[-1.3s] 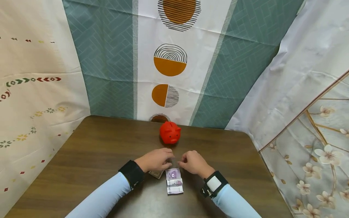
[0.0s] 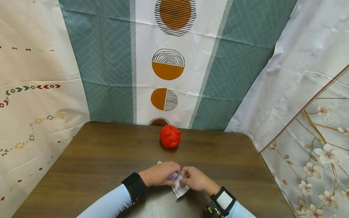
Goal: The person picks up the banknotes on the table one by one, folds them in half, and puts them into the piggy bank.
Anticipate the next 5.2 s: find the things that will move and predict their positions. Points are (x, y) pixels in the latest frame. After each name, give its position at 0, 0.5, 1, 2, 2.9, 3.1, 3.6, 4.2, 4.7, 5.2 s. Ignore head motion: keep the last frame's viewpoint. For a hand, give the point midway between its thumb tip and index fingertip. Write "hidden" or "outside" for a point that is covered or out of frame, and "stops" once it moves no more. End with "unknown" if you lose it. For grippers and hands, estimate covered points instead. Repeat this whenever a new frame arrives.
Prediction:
purple banknote: (178, 185) (181, 162) (179, 147) stops
left hand: (175, 182) (171, 160) (164, 145) (160, 146) (160, 145) (160, 142) (160, 146) (158, 145) stops
right hand: (180, 182) (180, 156) (187, 147) (192, 148) stops

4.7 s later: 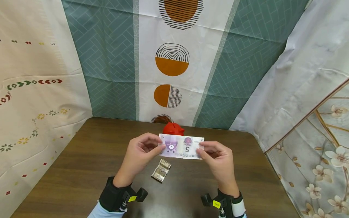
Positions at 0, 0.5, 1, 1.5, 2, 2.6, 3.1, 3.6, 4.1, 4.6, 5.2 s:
purple banknote: (182, 147) (181, 146) (182, 162) (187, 149) (182, 148) (180, 151) (180, 160) (181, 164) stops
left hand: (161, 145) (160, 143) (170, 151) (168, 143) (171, 146) (172, 151) (175, 155) (178, 158) (179, 159) (177, 158) (175, 155)
right hand: (198, 147) (197, 148) (190, 158) (195, 147) (191, 147) (186, 154) (186, 156) (181, 158) (181, 159) (185, 158) (189, 155)

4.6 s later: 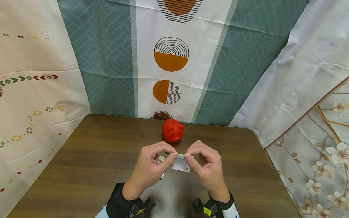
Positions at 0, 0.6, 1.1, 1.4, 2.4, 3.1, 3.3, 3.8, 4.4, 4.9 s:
purple banknote: (180, 163) (180, 161) (181, 143) (181, 147) (181, 164) (181, 162) (181, 161) (181, 157) (180, 147) (181, 159)
right hand: (184, 156) (188, 153) (179, 149) (179, 151) (180, 158) (184, 156) (185, 156) (189, 148) (182, 148) (184, 150)

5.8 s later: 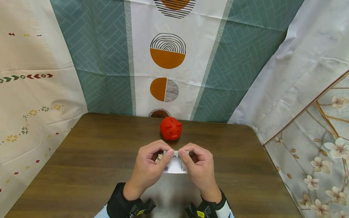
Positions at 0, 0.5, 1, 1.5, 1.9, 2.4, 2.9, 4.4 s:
purple banknote: (176, 163) (177, 159) (177, 155) (182, 146) (178, 152) (176, 158) (177, 158) (178, 143)
left hand: (172, 154) (169, 151) (173, 150) (176, 150) (171, 151) (173, 154) (172, 154) (168, 145)
right hand: (178, 153) (182, 150) (182, 147) (178, 148) (177, 151) (175, 153) (177, 152) (186, 147)

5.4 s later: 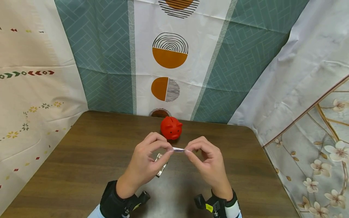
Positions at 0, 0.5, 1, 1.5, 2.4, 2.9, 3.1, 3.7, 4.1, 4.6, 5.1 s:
purple banknote: (179, 150) (180, 155) (179, 157) (179, 155) (179, 148) (182, 149) (179, 155) (178, 162) (179, 160) (179, 158) (178, 153)
left hand: (172, 152) (175, 156) (176, 158) (174, 155) (178, 155) (177, 154) (171, 150) (176, 158) (175, 156) (171, 154) (174, 152)
right hand: (185, 152) (181, 155) (179, 157) (182, 155) (182, 148) (180, 150) (180, 152) (178, 158) (180, 157) (184, 154) (186, 147)

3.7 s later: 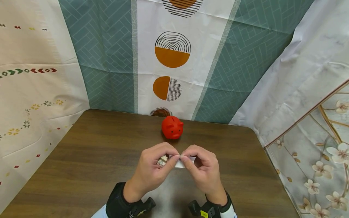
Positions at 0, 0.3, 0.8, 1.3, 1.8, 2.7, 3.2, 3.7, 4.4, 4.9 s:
purple banknote: (181, 162) (181, 160) (181, 157) (180, 152) (186, 148) (181, 158) (181, 156) stops
right hand: (180, 158) (182, 156) (186, 154) (188, 147) (182, 147) (180, 159) (182, 156) (184, 154) (184, 148) (179, 154)

